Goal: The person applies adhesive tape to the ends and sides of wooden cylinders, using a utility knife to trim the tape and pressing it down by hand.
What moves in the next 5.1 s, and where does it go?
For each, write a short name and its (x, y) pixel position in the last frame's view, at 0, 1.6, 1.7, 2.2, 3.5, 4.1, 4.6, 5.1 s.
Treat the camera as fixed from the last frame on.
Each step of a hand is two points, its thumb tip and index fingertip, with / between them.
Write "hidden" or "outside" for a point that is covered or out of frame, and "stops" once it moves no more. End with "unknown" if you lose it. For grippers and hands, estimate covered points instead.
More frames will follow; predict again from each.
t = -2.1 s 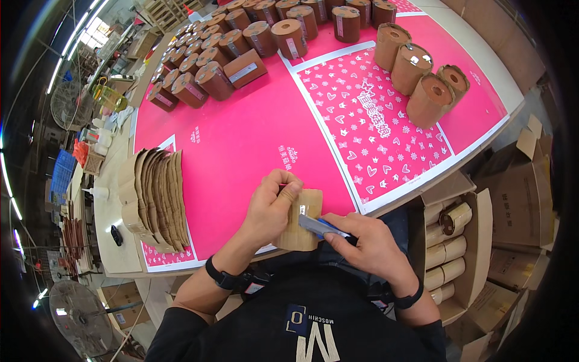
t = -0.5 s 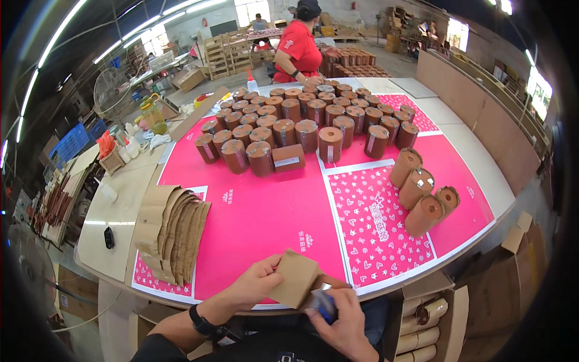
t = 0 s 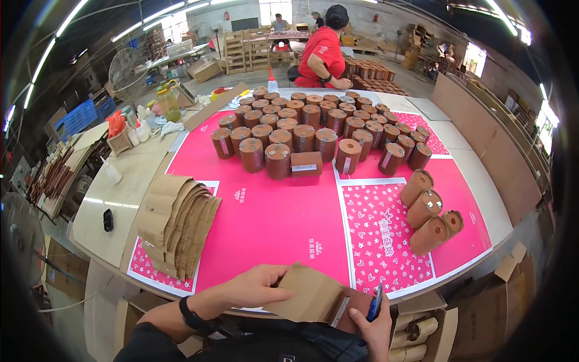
blue utility knife: (375, 303) (375, 286) (370, 288) (347, 301) (387, 271) stops
brown wooden cylinder: (352, 310) (356, 276) (351, 278) (320, 291) (300, 237) (335, 154) stops
kraft paper wrapper: (306, 294) (163, 211) stops
left hand: (292, 291)/(303, 276) (217, 266)/(205, 224) (239, 277)/(226, 231) (316, 317)/(318, 272) (304, 238)/(295, 224) (294, 216)/(296, 192) (296, 171)/(300, 152) (312, 165)/(310, 148)
right hand: (352, 312)/(377, 293) (346, 293)/(377, 267) (339, 296)/(370, 268) (314, 310)/(339, 277) (378, 263)/(386, 254) (378, 265)/(385, 258) stops

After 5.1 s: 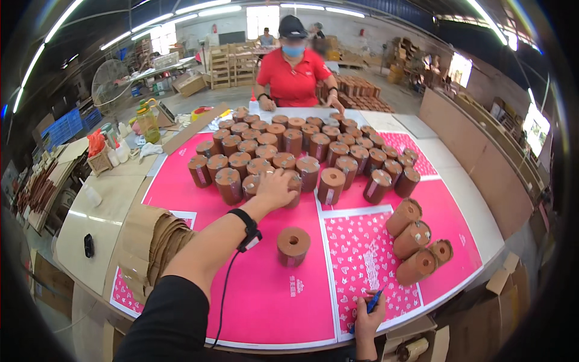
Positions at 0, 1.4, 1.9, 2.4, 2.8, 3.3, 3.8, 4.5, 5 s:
blue utility knife: (372, 303) (364, 301) (350, 312) (333, 324) (321, 326) (318, 340) (325, 340) stops
brown wooden cylinder: (416, 268) (416, 268) (364, 301) (297, 328) (286, 323) (298, 335) (306, 338) stops
kraft paper wrapper: (414, 270) (414, 270) (363, 302) (297, 328) (286, 324) (299, 335) (308, 338) stops
left hand: (293, 194)/(290, 175) (320, 214)/(302, 192) (300, 303)/(299, 286) (295, 318)/(296, 293) (274, 306)/(279, 291) (280, 314)/(287, 304) (310, 317)/(309, 314) (307, 316)/(302, 320) (307, 316)/(303, 321)
right hand: (361, 298)/(368, 292) (353, 297)/(361, 293) (413, 271)/(427, 259) (314, 327)/(319, 310) (313, 336)/(324, 317) (314, 349)/(324, 329) (326, 349)/(334, 332) (325, 351)/(331, 335) (325, 353)/(331, 337)

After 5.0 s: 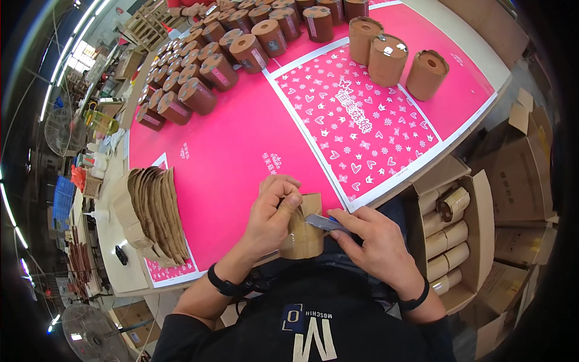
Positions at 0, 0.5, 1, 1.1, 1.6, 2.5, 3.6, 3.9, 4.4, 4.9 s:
blue utility knife: (327, 224) (358, 231) (324, 245) (342, 236) (373, 219) (353, 180) (456, 106) (441, 91) (331, 187) (308, 198)
brown wooden cylinder: (302, 227) (312, 223) (313, 216) (322, 220) (339, 208) (314, 184) (229, 86) (224, 84) stops
kraft paper wrapper: (302, 227) (280, 224) (272, 244) (284, 246) (315, 259) (123, 218) (119, 213) stops
paper-wrapped wooden cylinder: (426, 75) (426, 75) (426, 75) (426, 75) (426, 75) (426, 75) (426, 75) (424, 78) (298, 202) (267, 212)
left hand: (296, 195)/(296, 202) (271, 182)/(276, 184) (266, 218)/(255, 185) (270, 223)/(255, 195) (302, 264)/(305, 243) (160, 229)/(142, 214) (252, 94)/(222, 97) (243, 96)/(211, 95) (295, 209)/(294, 166) (278, 208)/(247, 179)
right hand: (336, 237)/(334, 213) (350, 248)/(359, 218) (314, 255)/(325, 218) (331, 248)/(347, 210) (345, 228)/(363, 191) (328, 195)/(338, 163) (438, 94)/(460, 75) (421, 85)/(439, 68) (304, 201)/(307, 173) (290, 215)/(301, 184)

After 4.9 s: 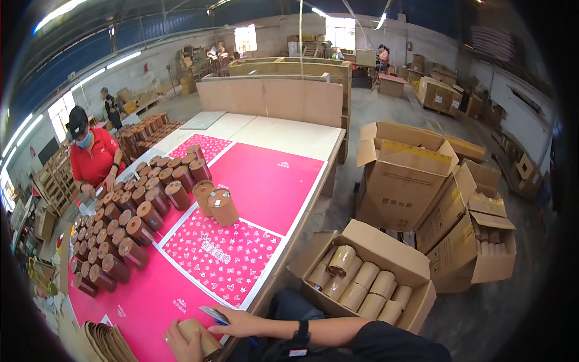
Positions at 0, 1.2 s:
blue utility knife: (216, 316) (256, 301)
paper-wrapped wooden cylinder: (198, 338) (208, 309)
left hand: (201, 331)/(172, 319) (208, 314)/(193, 299)
right hand: (207, 330)/(209, 310) (242, 304)/(247, 286)

